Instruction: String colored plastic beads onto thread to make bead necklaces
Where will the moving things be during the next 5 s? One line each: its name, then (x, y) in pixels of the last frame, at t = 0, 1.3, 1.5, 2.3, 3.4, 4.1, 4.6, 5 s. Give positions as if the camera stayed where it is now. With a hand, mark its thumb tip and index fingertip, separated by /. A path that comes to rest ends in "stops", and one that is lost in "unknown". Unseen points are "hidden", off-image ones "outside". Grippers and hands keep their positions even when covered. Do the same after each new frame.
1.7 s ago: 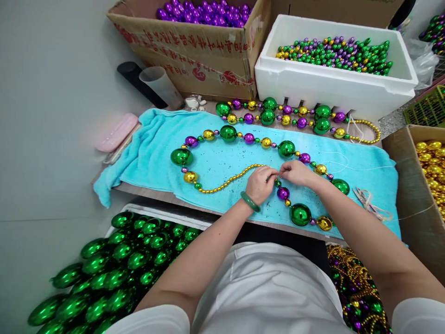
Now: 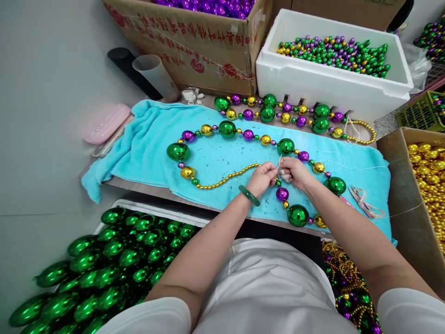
left hand: (277, 172)/(276, 175) (278, 176)/(278, 180) (278, 177)/(279, 181) (288, 176)/(289, 177) (277, 166)/(278, 167) (279, 175)/(284, 167) (279, 175)/(278, 176) (263, 179)/(268, 183)
right hand: (279, 167)/(284, 166) (282, 169)/(285, 168) (284, 168)/(287, 167) (288, 158)/(287, 161) (279, 172)/(278, 169) (282, 174)/(282, 174) (279, 174)/(280, 174) (295, 170)/(293, 172)

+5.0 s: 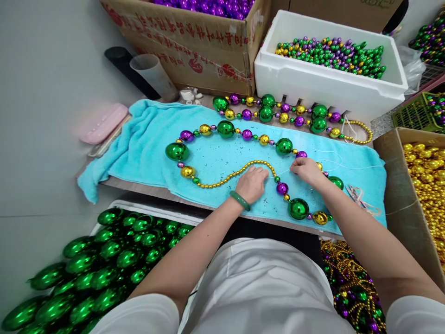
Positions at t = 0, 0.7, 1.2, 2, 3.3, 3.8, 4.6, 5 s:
green, purple and gold bead necklace: (247, 135) (247, 136) (248, 136) (252, 137) (300, 140) (295, 138) (287, 139) (284, 139)
small thread snips: (361, 201) (361, 201) (361, 201) (361, 201) (370, 184) (367, 185) (322, 189) (315, 180)
left hand: (262, 178)/(266, 182) (266, 157)/(266, 162) (275, 163)/(271, 169) (275, 151)/(277, 151) (312, 167)/(307, 168) (313, 165)/(306, 167) (319, 169)/(312, 171) (318, 170)/(310, 172)
right hand: (294, 169)/(292, 171) (291, 156)/(294, 160) (278, 162)/(284, 162) (278, 157)/(281, 161) (367, 187)/(366, 183) (364, 191)/(368, 184) (323, 191)/(315, 188) (314, 187)/(309, 182)

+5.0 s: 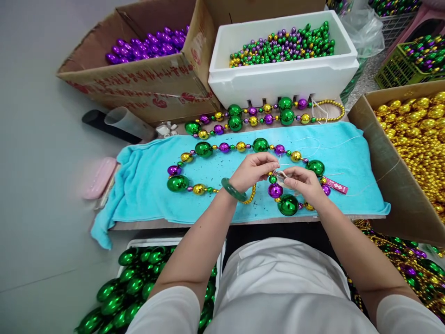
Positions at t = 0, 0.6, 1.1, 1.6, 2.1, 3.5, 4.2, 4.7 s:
small thread snips: (282, 174) (279, 174) (278, 174) (280, 175) (280, 175) (351, 168) stops
pink lighter: (336, 186) (336, 186) (336, 186) (336, 186) (336, 186) (331, 180) (308, 165) (290, 164)
left hand: (281, 165)/(277, 168) (279, 165)/(276, 168) (279, 166)/(276, 167) (281, 165)/(278, 167) (279, 164)/(277, 166) (259, 169)/(257, 156) (271, 171)/(267, 164) (270, 174)/(266, 167)
right hand: (284, 181)/(281, 177) (283, 179)/(281, 177) (281, 178)/(281, 178) (282, 178)/(283, 179) (281, 178)/(281, 178) (331, 183)/(331, 180) (303, 167)/(295, 163) (286, 173)/(286, 167)

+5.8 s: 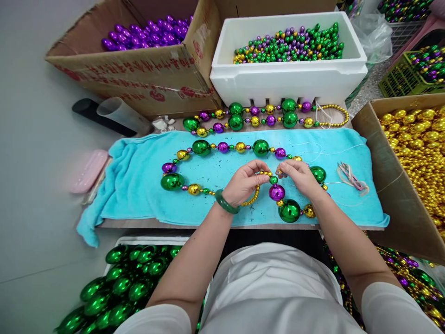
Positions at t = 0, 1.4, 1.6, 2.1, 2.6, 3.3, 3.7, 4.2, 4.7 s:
pink lighter: (282, 173) (285, 169) (284, 172) (285, 177) (280, 176) (278, 176) (337, 144) (342, 161) (342, 161)
left hand: (271, 178)/(268, 171) (268, 180)/(263, 173) (267, 182)/(263, 176) (269, 187)/(263, 181) (268, 182)/(262, 176) (268, 183)/(262, 177) (263, 186)/(259, 179) (269, 185)/(265, 178) (268, 184)/(271, 182)
right hand: (280, 164)/(279, 176) (282, 163)/(280, 174) (283, 167)/(282, 176) (283, 171)/(281, 182) (279, 169)/(279, 178) (273, 171)/(276, 179) (333, 140)/(332, 147) (273, 190)/(268, 183) (274, 189)/(269, 183)

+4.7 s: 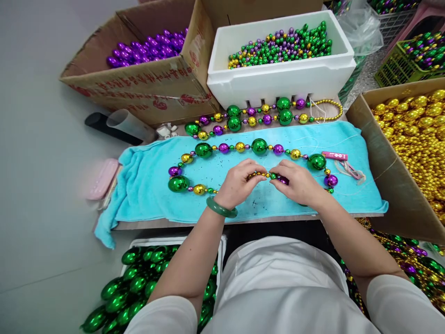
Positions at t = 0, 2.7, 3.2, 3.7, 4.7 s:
green, purple and gold bead necklace: (240, 148) hidden hidden outside hidden

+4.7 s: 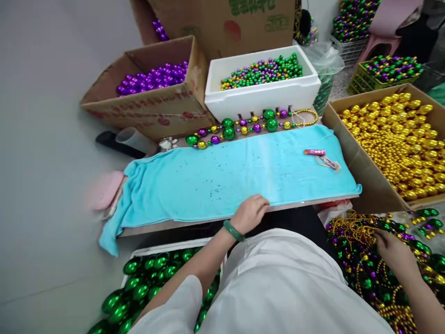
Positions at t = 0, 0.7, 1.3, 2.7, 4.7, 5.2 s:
left hand: (268, 205)/(269, 207) (256, 166)/(256, 169) (329, 195)/(328, 198) (277, 173)/(279, 174) unknown
right hand: (375, 236)/(371, 233) (318, 168)/(314, 167) (332, 195)/(323, 188) unknown

